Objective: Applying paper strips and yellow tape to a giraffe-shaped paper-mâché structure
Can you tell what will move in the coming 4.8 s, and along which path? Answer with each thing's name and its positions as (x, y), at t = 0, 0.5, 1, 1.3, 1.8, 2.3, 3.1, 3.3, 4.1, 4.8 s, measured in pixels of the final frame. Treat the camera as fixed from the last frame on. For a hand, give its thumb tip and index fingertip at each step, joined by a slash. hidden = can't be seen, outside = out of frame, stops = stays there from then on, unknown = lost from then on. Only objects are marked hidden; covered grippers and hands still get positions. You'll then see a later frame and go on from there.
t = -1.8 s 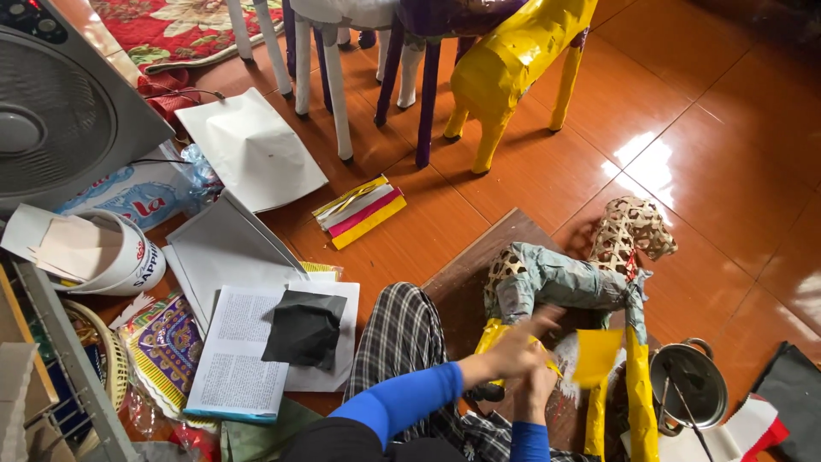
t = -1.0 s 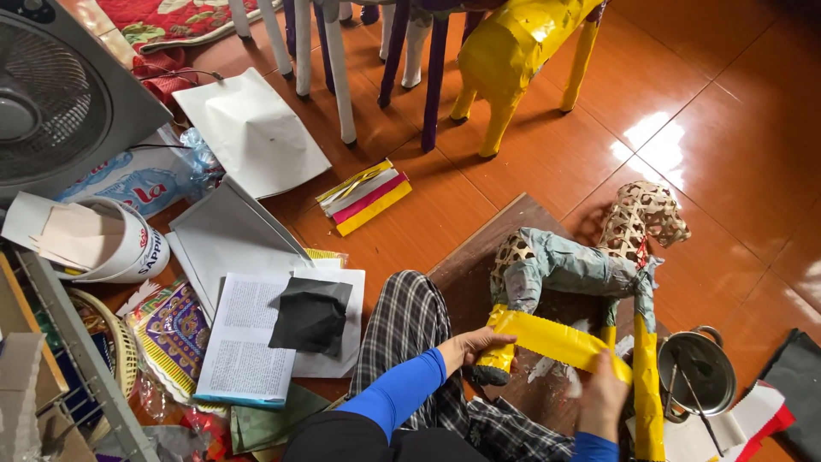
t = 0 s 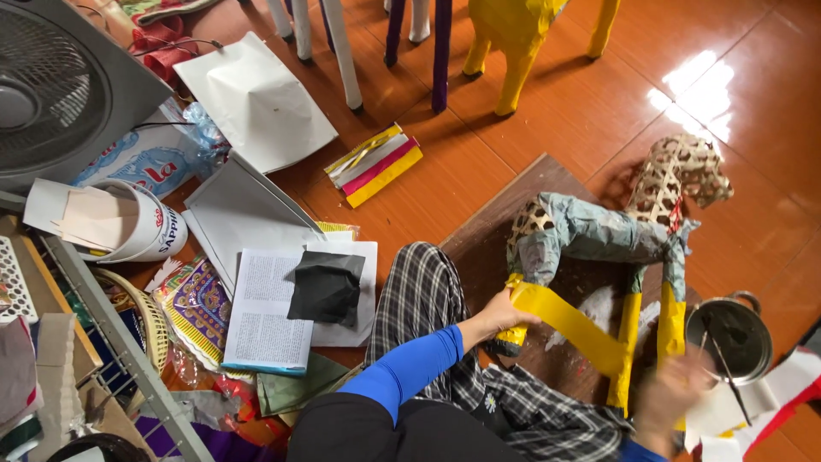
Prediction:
yellow paper strip with white back: (571, 326) (514, 287) (506, 261) (551, 222) (539, 275) (569, 295) (525, 272) (506, 252) (538, 247) (530, 246)
left hand: (536, 322)/(529, 295) (545, 323)/(528, 282) (521, 266)/(497, 226) (571, 240)/(568, 208) (537, 279)/(517, 254) (528, 298)/(521, 289) (544, 302)/(529, 304) (529, 229)/(521, 244) (535, 263)/(543, 248) (531, 247)/(544, 238)
right hand: (679, 361)/(680, 347) (541, 261)/(522, 275) (537, 268)/(527, 274) (511, 287)/(540, 269) (558, 273)/(558, 279) (598, 301)/(606, 306) (533, 242)/(545, 244) (550, 246)/(554, 249) (534, 265)/(554, 252) (527, 264)/(542, 252)

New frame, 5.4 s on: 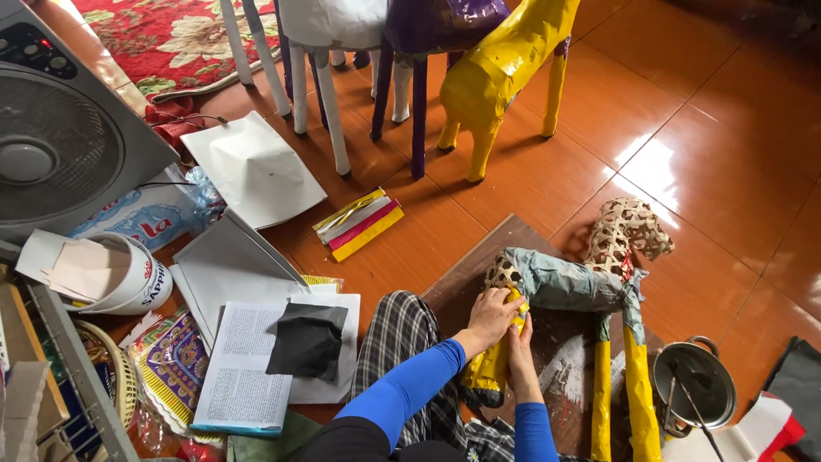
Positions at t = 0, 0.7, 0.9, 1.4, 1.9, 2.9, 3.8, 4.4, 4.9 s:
paper-mâché giraffe with woven bamboo frame: (567, 285) (565, 287) (570, 284) (572, 275) (568, 246) (536, 205) (530, 197) (522, 193) (494, 185)
yellow paper strip with white back: (517, 305) (519, 325) (521, 321) (521, 299) (562, 247) (551, 253) (544, 249) (537, 244) (510, 236)
left hand: (517, 311)/(525, 297) (521, 302)/(518, 299) (524, 300)/(522, 302) (528, 286)/(516, 251) (480, 314)/(504, 320) (458, 295)/(451, 259) (451, 275)/(447, 256) (431, 265)/(440, 245) (428, 292)/(434, 294)
right hand: (514, 325)/(526, 311) (511, 323)/(522, 310) (514, 326)/(526, 319) (495, 349)/(508, 330) (549, 300)/(538, 292) (512, 324)/(516, 293) (487, 328)/(514, 296) (489, 327)/(513, 297) (507, 356)/(520, 337)

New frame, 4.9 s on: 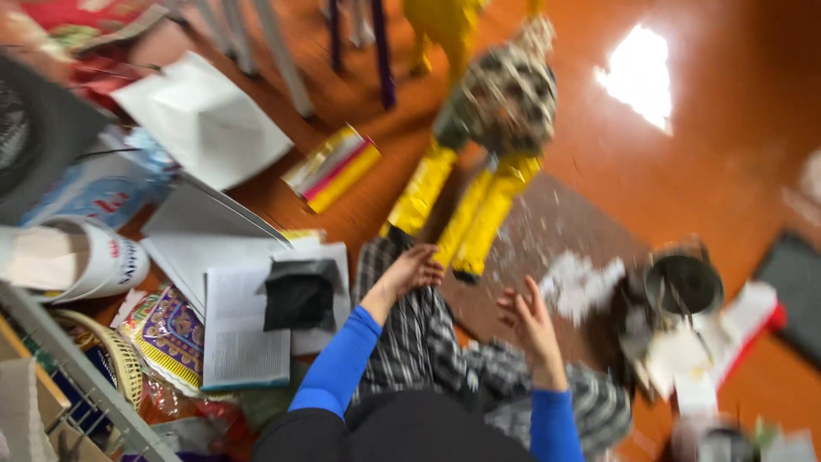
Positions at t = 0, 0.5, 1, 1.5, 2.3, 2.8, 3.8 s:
left hand: (430, 246)/(438, 247) (464, 277)/(466, 275) (462, 283)/(466, 284) (444, 335)/(450, 332) (450, 333)/(447, 331) (493, 337)/(492, 337) (506, 313)/(513, 325)
right hand: (520, 298)/(531, 276) (615, 429)/(629, 421) outside (642, 414)/(654, 410) unknown

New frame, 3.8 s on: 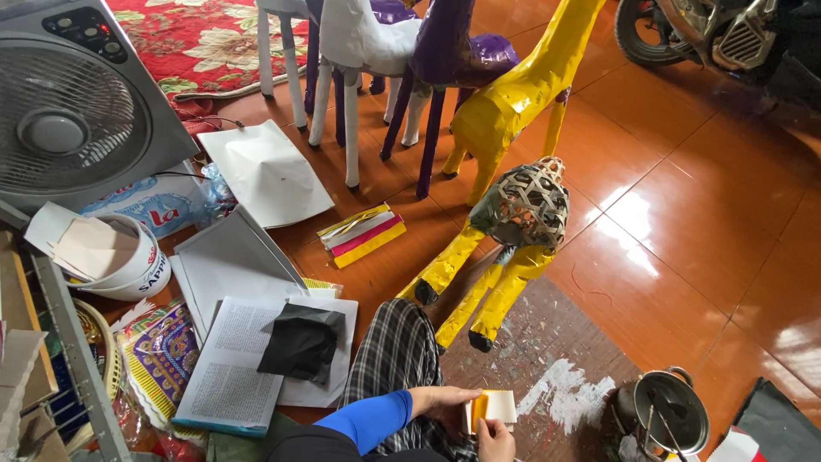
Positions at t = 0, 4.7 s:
yellow paper strip with white back: (493, 408) (554, 393)
left hand: (485, 392)/(488, 408) (583, 364)/(605, 346)
right hand: (479, 421)/(479, 426) outside

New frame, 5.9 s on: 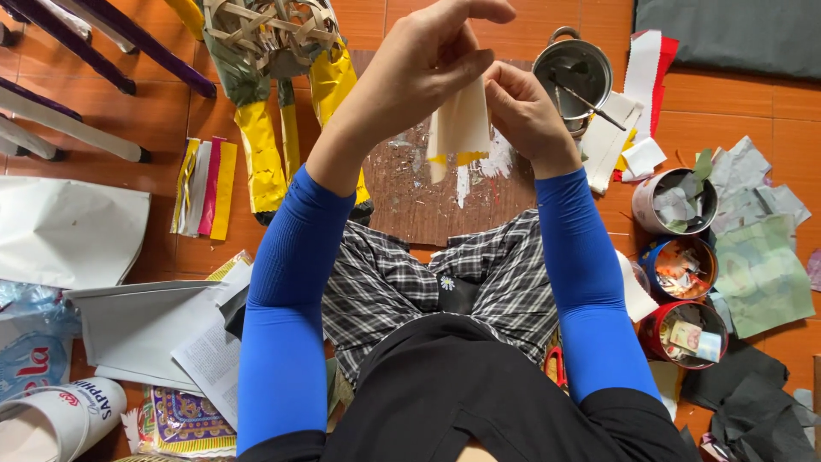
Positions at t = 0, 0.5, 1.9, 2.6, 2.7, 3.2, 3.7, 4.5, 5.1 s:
yellow paper strip with white back: (459, 126) (472, 144) (479, 253) (445, 194) (439, 186) (420, 181) (425, 187) (427, 180) (414, 177)
thin glue applicator sticks: (590, 105) (590, 105) (590, 105) (590, 105) (590, 105) (590, 105) (588, 111) (471, 185) (421, 103)
left hand: (491, 61)/(510, 13) (483, 110)/(524, 63) (453, 241)/(451, 240) (442, 194)/(443, 186) (454, 203)/(431, 168) (425, 221)/(416, 210) (425, 233)/(412, 216) (435, 220)/(421, 211) (422, 233)/(415, 224)
right hand: (485, 84)/(479, 93) (485, 110)/(475, 106) (466, 218)/(471, 228) (458, 211)/(449, 189) (453, 201)/(442, 183) (539, 129)/(558, 96) (593, 136)/(594, 128) (483, 211)/(482, 198) (451, 167)/(438, 127)

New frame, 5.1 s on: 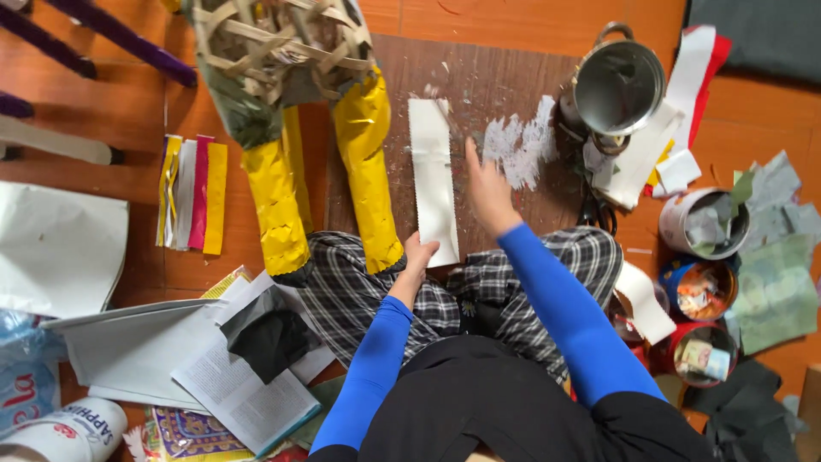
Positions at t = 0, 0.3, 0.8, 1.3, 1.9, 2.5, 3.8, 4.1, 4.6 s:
yellow paper strip with white back: (434, 182) (434, 178) (433, 162) (434, 163) (430, 183) (430, 172) (429, 180) (464, 181) (542, 156)
thin glue applicator sticks: (455, 126) (454, 192) (420, 149) (420, 148) (454, 176) (483, 269) (596, 133) (621, 142) hidden
left hand: (442, 244)/(434, 232) (444, 243)/(434, 232) (446, 243)/(425, 231) (444, 241)/(429, 233) (437, 243)/(436, 237) (428, 215)/(433, 209) (443, 220)/(440, 202) (463, 197)/(458, 178) (325, 222)/(383, 194)
right hand: (480, 184)/(467, 140) (482, 231)/(467, 199) (425, 189)/(419, 184) (420, 191)/(415, 188) (467, 219)/(462, 206) (512, 308)/(498, 281) (603, 144)/(587, 128) (487, 204)/(481, 185) (584, 164)/(585, 132)

